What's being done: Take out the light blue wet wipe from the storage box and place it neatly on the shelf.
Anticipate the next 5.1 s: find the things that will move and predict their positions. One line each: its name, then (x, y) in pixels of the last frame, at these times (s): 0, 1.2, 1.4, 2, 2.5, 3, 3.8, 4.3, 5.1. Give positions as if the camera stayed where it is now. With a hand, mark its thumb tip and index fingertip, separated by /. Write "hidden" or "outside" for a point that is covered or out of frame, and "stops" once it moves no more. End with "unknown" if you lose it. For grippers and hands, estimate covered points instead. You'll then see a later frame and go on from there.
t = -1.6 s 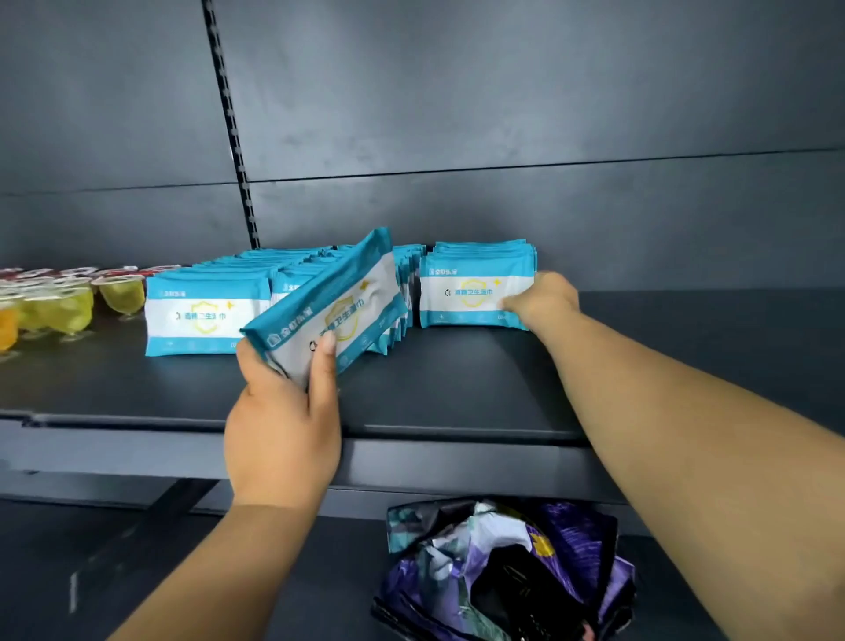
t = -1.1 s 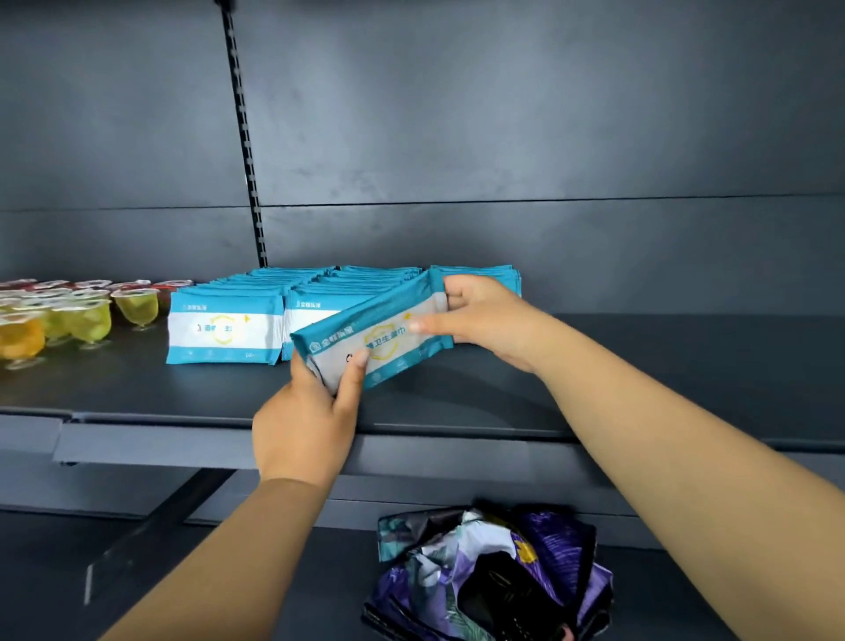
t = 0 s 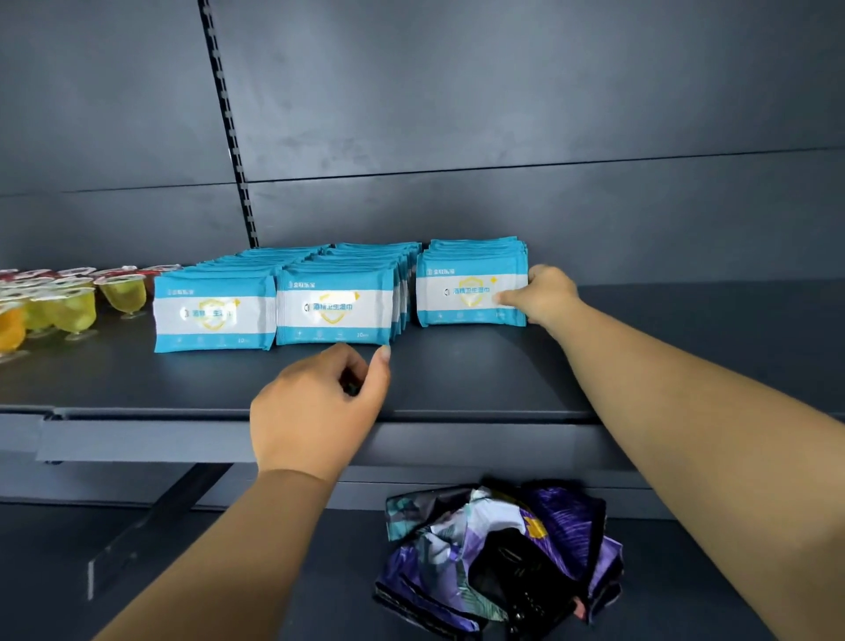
light blue wet wipe pack: hidden outside outside outside outside outside outside outside (733, 402)
light blue wet wipe pack: hidden outside outside outside outside outside outside outside (357, 375)
left hand: (385, 356)/(360, 386) outside outside outside outside outside outside outside (381, 412)/(349, 374)
right hand: (495, 296)/(511, 283) outside outside outside outside outside outside outside outside

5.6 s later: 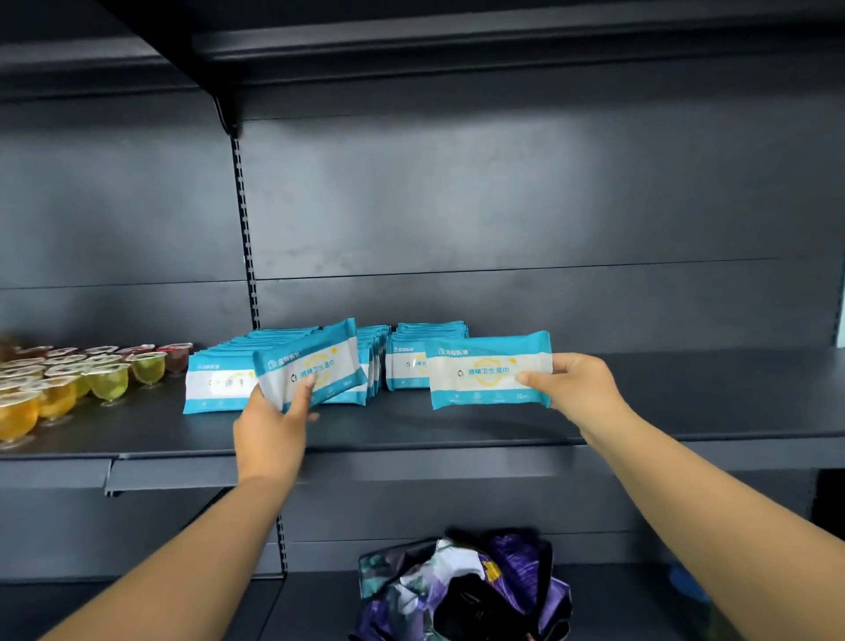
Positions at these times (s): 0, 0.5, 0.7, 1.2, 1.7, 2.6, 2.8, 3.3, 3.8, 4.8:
light blue wet wipe pack: (490, 370) (423, 362) (425, 366) (426, 365) (426, 350) hidden hidden hidden hidden hidden
light blue wet wipe pack: (310, 366) (315, 372) (312, 374) (322, 374) (346, 376) (425, 364) stops
left hand: (308, 370)/(294, 382) (312, 374)/(297, 387) (308, 378)/(293, 389) (319, 378)/(299, 395) (329, 378)/(309, 396) (315, 375)/(319, 406) (327, 376)/(325, 411) outside outside outside
right hand: (516, 371)/(520, 362) (439, 366)/(447, 356) (440, 373)/(447, 364) (447, 356)/(471, 347) (368, 385)/(368, 370) (439, 368)/(472, 347) (434, 363)/(451, 342) outside outside outside

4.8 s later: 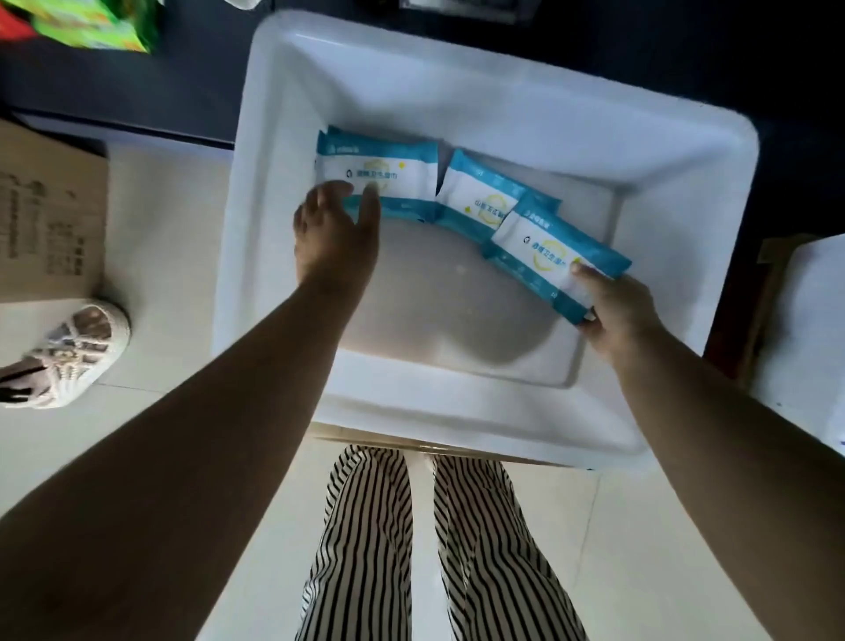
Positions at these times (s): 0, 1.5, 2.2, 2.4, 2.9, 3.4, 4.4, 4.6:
light blue wet wipe pack: (554, 258) outside hidden hidden hidden hidden hidden hidden
light blue wet wipe pack: (376, 176) outside hidden hidden hidden hidden hidden hidden
left hand: (365, 178)/(345, 177) (530, 1)/outside unknown
right hand: (569, 265)/(573, 262) outside unknown

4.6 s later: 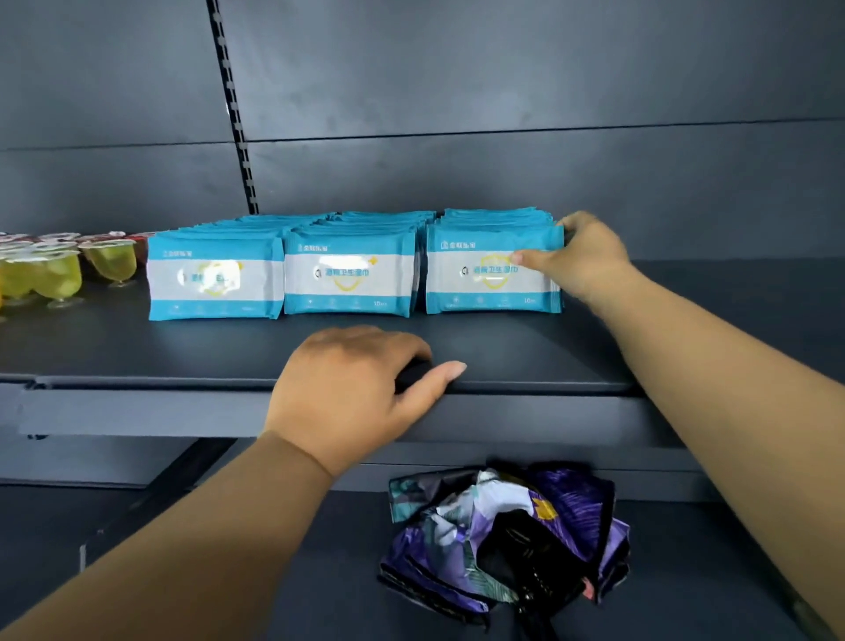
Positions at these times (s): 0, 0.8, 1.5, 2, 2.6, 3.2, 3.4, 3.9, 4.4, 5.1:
light blue wet wipe pack: outside outside outside outside outside outside outside outside outside (478, 403)
light blue wet wipe pack: outside outside outside outside outside outside outside outside outside (212, 379)
left hand: (452, 354)/(422, 372) (440, 360)/(427, 345) outside outside outside outside outside outside outside (225, 388)/(214, 347)
right hand: (509, 249)/(545, 225) (567, 288)/(581, 267) outside outside outside outside outside outside outside (537, 391)/(527, 366)

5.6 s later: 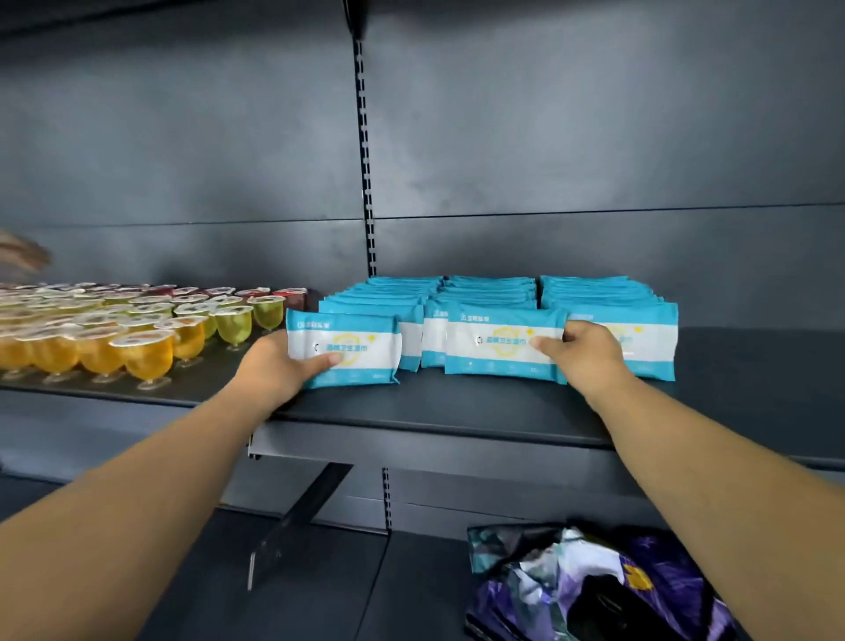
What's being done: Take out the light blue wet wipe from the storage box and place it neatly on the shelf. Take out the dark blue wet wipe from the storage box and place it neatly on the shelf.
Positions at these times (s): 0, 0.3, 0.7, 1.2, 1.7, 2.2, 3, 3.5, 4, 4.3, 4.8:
light blue wet wipe pack: (504, 342) (482, 339) stops
light blue wet wipe pack: (343, 349) (349, 338) (368, 334) stops
left hand: (343, 348)/(316, 337) (341, 340)/(321, 329) (366, 355)/(313, 334) (390, 364)/(378, 337) (394, 378)/(388, 372) outside outside outside outside outside outside
right hand: (528, 331)/(535, 339) (510, 335)/(543, 348) (494, 353)/(527, 341) (490, 352)/(529, 333) (560, 362)/(574, 344) outside unknown

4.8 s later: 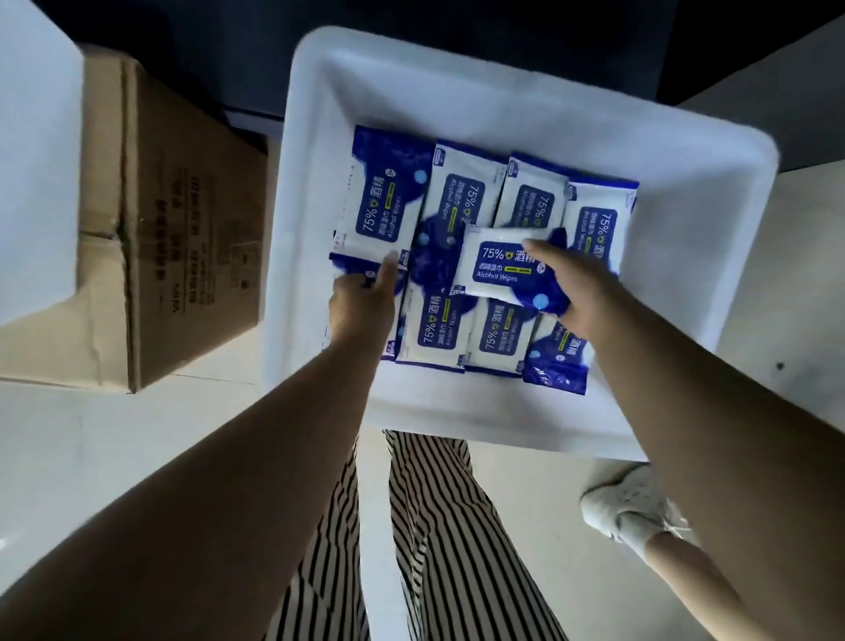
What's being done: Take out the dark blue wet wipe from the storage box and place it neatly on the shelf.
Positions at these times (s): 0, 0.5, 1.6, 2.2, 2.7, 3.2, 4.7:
dark blue alcohol wipe pack: (511, 267) (482, 275) hidden hidden hidden hidden hidden
left hand: (394, 247)/(387, 283) (382, 213)/(390, 237) unknown
right hand: (514, 245)/(521, 252) (494, 289)/(505, 281) unknown

